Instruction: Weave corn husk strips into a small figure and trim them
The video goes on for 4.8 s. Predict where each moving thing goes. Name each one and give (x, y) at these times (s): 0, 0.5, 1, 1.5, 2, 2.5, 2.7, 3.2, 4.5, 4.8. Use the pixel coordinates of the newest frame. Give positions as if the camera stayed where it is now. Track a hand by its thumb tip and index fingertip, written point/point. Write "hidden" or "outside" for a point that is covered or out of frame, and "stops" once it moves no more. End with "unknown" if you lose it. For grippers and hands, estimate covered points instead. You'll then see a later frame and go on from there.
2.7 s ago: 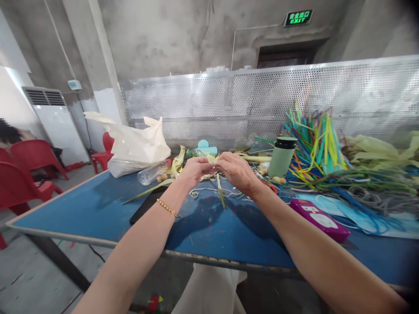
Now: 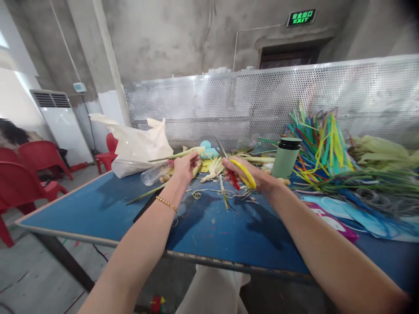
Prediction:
yellow and red handled scissors: (233, 167) (220, 175) (218, 173) (255, 183) hidden hidden hidden hidden (257, 187) (257, 187)
small corn ear in husk: (186, 154) (195, 157) (194, 157) (209, 157) (217, 163) (220, 164) (219, 164) (220, 164) (208, 161) (190, 172)
pale green corn husk strip: hidden hidden hidden hidden hidden hidden hidden hidden (228, 160) (248, 156)
left hand: (197, 152)/(195, 152) (207, 153)/(202, 153) (203, 153)/(199, 153) (220, 165)/(216, 164) (226, 176)/(219, 176) (221, 172)/(218, 174) (219, 173)/(217, 176) (222, 171)/(216, 175) (211, 153)/(209, 156) (187, 141)/(189, 139)
right hand: (220, 161)/(227, 169) (204, 168)/(213, 171) (205, 165)/(210, 169) (254, 182)/(254, 178) (216, 170)/(221, 174) (217, 170)/(223, 171) (221, 172)/(222, 173) (222, 172)/(226, 174) (233, 167)/(235, 171) (239, 166)/(247, 168)

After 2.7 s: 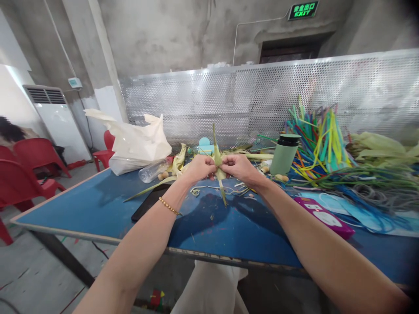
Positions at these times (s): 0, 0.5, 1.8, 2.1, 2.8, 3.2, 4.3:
small corn ear in husk: (218, 160) (218, 161) (206, 158) (188, 169) stops
pale green corn husk strip: hidden hidden (226, 157) (247, 153) (221, 159) (223, 158) (214, 156)
left hand: (218, 170)/(216, 172) (220, 167)/(215, 172) (210, 149)/(207, 153) (185, 137)/(187, 135) (225, 170)/(218, 171) (227, 169)/(219, 171) (223, 163)/(215, 166)
right hand: (219, 169)/(220, 170) (221, 168)/(224, 171) (232, 164)/(234, 168) (238, 162)/(246, 165) (215, 157)/(224, 167) (217, 157)/(225, 160) (240, 143)/(242, 141)

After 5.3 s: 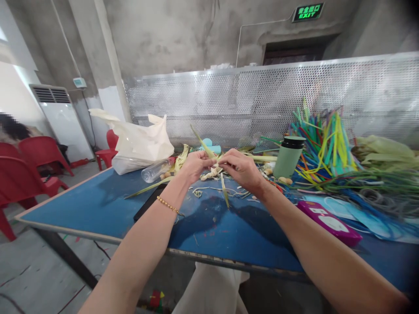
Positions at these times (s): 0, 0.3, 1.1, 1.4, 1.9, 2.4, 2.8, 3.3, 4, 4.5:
pale green corn husk strip: (211, 154) (214, 156) (216, 156) (219, 156) (220, 156) (221, 154) (218, 159) (219, 158) (224, 156) (224, 156)
left hand: (222, 161)/(216, 160) (223, 163)/(216, 162) (228, 165)/(219, 164) (225, 169)/(224, 160) (224, 168)/(225, 159) (225, 165)/(220, 167) (221, 164)/(218, 165) (221, 163)/(220, 163) (228, 162)/(225, 159) (227, 157)/(226, 158)
right hand: (220, 164)/(217, 166) (221, 165)/(219, 170) (225, 168)/(224, 170) (221, 168)/(225, 168) (218, 168)/(227, 170) (219, 164)/(224, 168) (223, 162)/(218, 164) (223, 163)/(222, 167) (228, 158)/(227, 161) (228, 158)/(226, 161)

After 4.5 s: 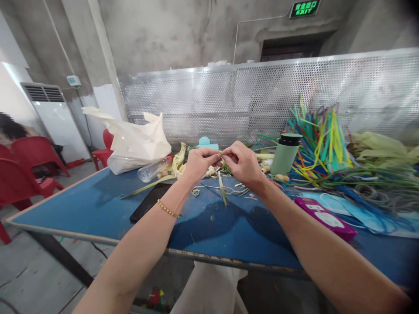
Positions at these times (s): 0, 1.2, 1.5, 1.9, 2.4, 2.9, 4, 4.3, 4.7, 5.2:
left hand: (224, 155)/(223, 156) (223, 155)/(223, 159) (222, 158)/(222, 162) (219, 155)/(215, 160) (220, 157)/(217, 159) (220, 157)/(217, 159) (225, 160)/(221, 161) (226, 162)/(221, 163) (221, 160)/(217, 162) (224, 161)/(221, 162)
right hand: (225, 156)/(223, 159) (220, 155)/(227, 160) (220, 158)/(226, 161) (226, 151)/(227, 157) (222, 159)/(219, 163) (223, 159)/(221, 163) (226, 160)/(225, 162) (226, 161)/(226, 163) (220, 160)/(228, 169) (220, 160)/(225, 164)

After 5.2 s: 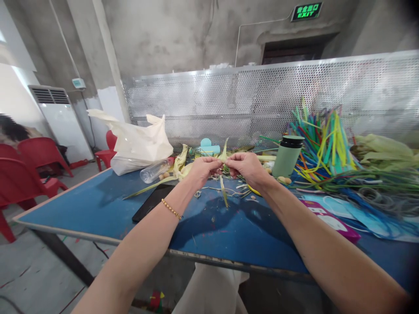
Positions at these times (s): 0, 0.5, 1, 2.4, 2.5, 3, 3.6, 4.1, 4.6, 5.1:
left hand: (225, 163)/(222, 164) (221, 166)/(218, 168) (221, 169)/(216, 168) (220, 169)/(219, 168) (221, 168)/(220, 168) (226, 168)/(221, 170) (221, 164)/(218, 166) (222, 166)/(219, 170) (223, 167)/(222, 170) (220, 170)/(218, 171)
right hand: (221, 162)/(226, 166) (220, 166)/(226, 170) (220, 167)/(224, 170) (224, 166)/(222, 170) (225, 166)/(223, 169) (223, 167)/(228, 172) (220, 163)/(226, 169) (217, 166)/(224, 170) (220, 169)/(227, 172) (219, 172)/(225, 175)

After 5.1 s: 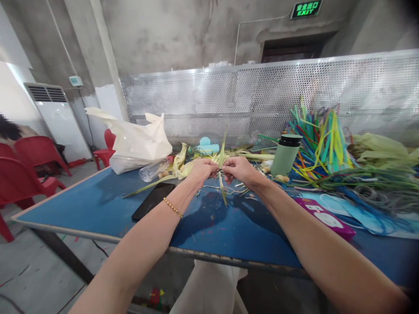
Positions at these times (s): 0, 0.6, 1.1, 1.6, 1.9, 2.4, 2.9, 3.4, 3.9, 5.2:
yellow and red handled scissors: (265, 184) (265, 184) (265, 184) (265, 184) (265, 184) (265, 184) (265, 184) (265, 184) (256, 183) (239, 169)
pale green corn husk strip: (222, 157) (222, 157) (216, 159) (219, 156) (221, 155) (221, 153) (222, 152) (224, 153) (220, 156) (206, 150)
left hand: (220, 169)/(218, 170) (221, 170)/(220, 171) (217, 168)/(215, 168) (221, 166)/(221, 165) (225, 165)/(223, 165) (224, 162)/(219, 164) (223, 161)/(222, 163) (222, 162)/(219, 162) (219, 163)/(215, 163) (206, 156)/(205, 158)
right hand: (218, 171)/(224, 173) (217, 170)/(225, 173) (219, 165)/(218, 167) (223, 163)/(220, 167) (225, 163)/(223, 166) (223, 161)/(226, 165) (219, 159)/(223, 162) (222, 161)/(222, 164) (259, 178)/(260, 179) (228, 171)/(231, 171)

